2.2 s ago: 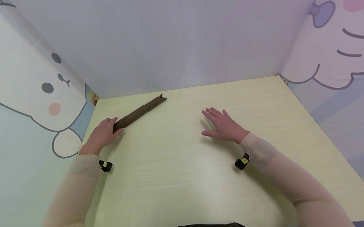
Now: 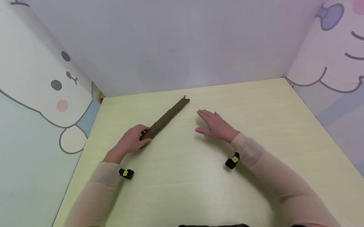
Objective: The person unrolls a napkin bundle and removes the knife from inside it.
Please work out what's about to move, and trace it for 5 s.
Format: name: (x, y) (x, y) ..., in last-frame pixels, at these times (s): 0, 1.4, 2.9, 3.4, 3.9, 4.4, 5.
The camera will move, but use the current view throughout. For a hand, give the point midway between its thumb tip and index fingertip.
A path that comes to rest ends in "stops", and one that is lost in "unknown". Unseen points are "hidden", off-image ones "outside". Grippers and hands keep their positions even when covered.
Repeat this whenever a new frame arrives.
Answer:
rolled brown napkin: (165, 119) (188, 125) (189, 125) (190, 129) (192, 130) (193, 129) (195, 129)
left hand: (149, 136) (177, 141) (180, 146) (185, 149) (187, 151) (194, 151) (200, 151)

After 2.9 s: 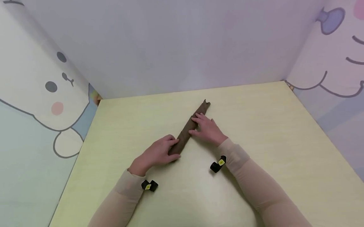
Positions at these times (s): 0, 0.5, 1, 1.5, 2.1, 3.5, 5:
rolled brown napkin: (189, 128) (190, 132) (191, 133) (193, 133) (194, 133) stops
left hand: (179, 150) (184, 153) (187, 155) (193, 155) (199, 155) (197, 148) (199, 149)

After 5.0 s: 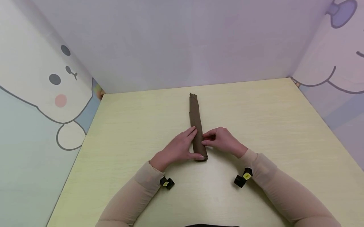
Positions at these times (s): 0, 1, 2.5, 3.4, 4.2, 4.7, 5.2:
right hand: (202, 142) (203, 142) (204, 143) (206, 142) (206, 140) (215, 144) (215, 147)

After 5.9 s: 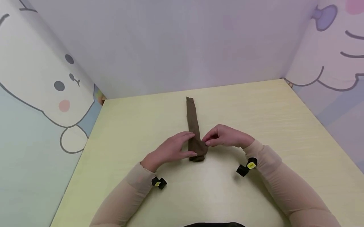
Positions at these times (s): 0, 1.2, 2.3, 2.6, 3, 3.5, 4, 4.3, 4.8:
left hand: (195, 146) (195, 144) (178, 150) (175, 151) (169, 156) (169, 156) (184, 145) (186, 148) (184, 149)
right hand: (205, 145) (198, 142) (197, 144) stops

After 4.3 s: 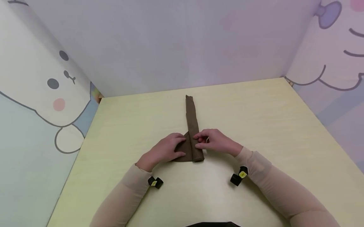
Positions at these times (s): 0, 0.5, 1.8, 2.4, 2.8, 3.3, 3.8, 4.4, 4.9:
right hand: (195, 144) (194, 144) (193, 142) (194, 141) (194, 140) (196, 138) (198, 138) (200, 135) (201, 135)

